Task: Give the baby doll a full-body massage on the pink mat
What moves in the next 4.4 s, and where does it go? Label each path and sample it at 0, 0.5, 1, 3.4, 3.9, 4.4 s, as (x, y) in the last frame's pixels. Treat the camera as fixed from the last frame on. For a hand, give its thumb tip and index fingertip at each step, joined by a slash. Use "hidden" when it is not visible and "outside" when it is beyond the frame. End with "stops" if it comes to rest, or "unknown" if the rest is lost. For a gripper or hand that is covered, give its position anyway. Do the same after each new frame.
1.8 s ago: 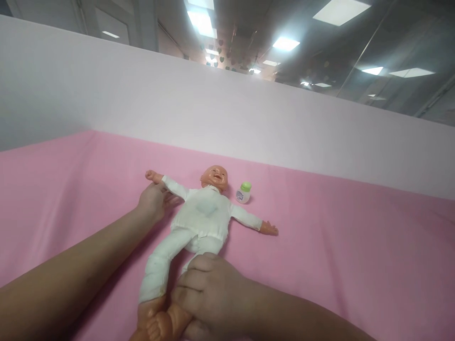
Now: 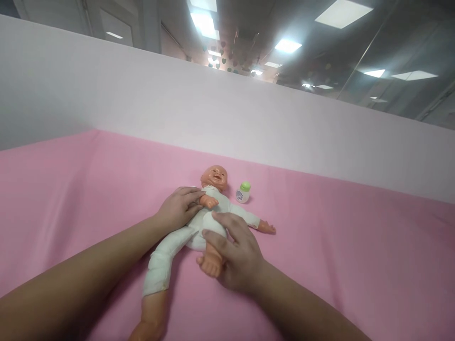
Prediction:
baby doll in white outfit: (203, 221) (203, 215) (203, 218) (193, 218) (202, 220) (201, 220)
left hand: (201, 206)/(206, 196) (189, 189)/(187, 184) (154, 179)/(146, 175) unknown
right hand: (204, 259)/(203, 236) (201, 262)/(199, 239) outside/(180, 307) (228, 224)/(231, 213) (236, 222)/(233, 214) (232, 228)/(223, 208)

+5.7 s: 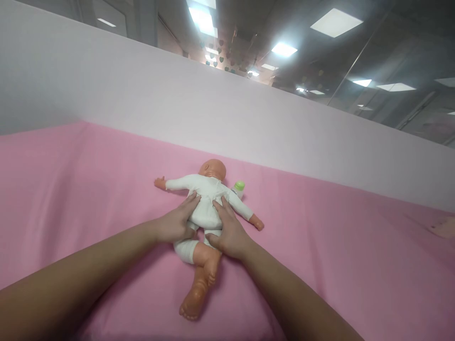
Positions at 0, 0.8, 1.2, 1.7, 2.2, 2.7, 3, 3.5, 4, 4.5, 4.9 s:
baby doll in white outfit: (207, 210) (207, 210) (207, 211) (208, 210) (209, 213) (207, 216) (207, 215) (207, 219) (206, 220) (205, 230) (203, 234)
left hand: (197, 235)/(198, 195) (192, 234)/(202, 196) (201, 231)/(201, 195) (202, 230)/(204, 227) (202, 221)/(203, 223) (204, 223)/(200, 229) (200, 223)/(210, 219) (201, 222)/(209, 216) (200, 219)/(205, 203) (206, 224)/(201, 228) (204, 219)/(210, 216)
right hand: (210, 239)/(214, 202) (219, 239)/(215, 200) (209, 237)/(213, 202) (211, 232)/(210, 228) (215, 225)/(212, 225) (212, 228)/(208, 228) (216, 225)/(210, 208) (213, 226)/(207, 221) (218, 221)/(213, 212) (212, 228)/(207, 224) (213, 222)/(210, 209)

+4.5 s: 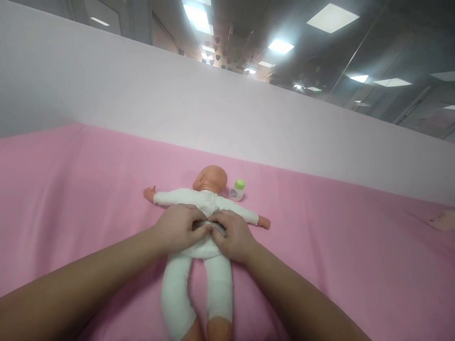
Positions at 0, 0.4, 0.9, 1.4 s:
left hand: (206, 225)/(201, 229) (204, 220)/(210, 217) (206, 216)/(206, 221) (205, 219)/(208, 217)
right hand: (212, 229)/(207, 225) (213, 223)/(210, 210) (212, 225)/(207, 218) (211, 223)/(207, 210)

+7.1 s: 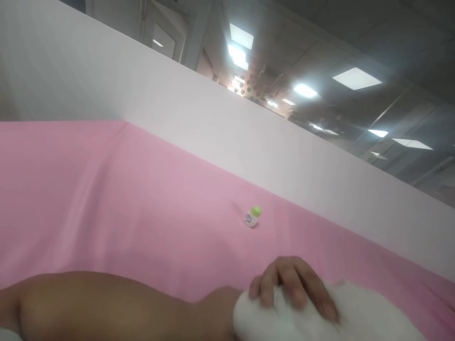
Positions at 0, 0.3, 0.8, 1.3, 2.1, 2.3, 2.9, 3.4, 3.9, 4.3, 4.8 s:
baby doll in white outfit: (327, 317) (269, 275) (223, 242) (219, 237) (213, 236) (209, 238) stops

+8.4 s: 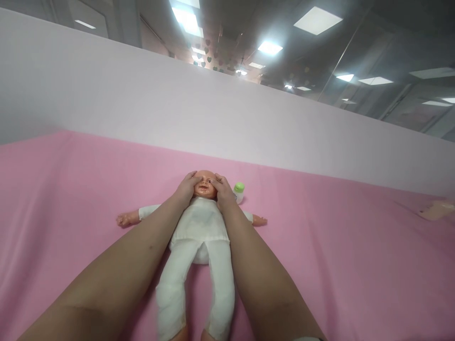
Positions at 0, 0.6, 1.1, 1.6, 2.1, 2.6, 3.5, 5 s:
left hand: (202, 177)/(199, 171) (199, 176)/(199, 171) (195, 184)/(198, 189) (202, 192)/(199, 188) (194, 183)/(197, 186) (203, 191)/(198, 189) (193, 182)/(196, 187) (203, 189)/(198, 189)
right hand: (211, 179)/(214, 174) (216, 178)/(215, 175) (214, 187)/(214, 185) (202, 193)/(214, 185) (216, 186)/(214, 183) (202, 193)/(214, 187) (216, 186)/(215, 183) (203, 192)/(211, 185)

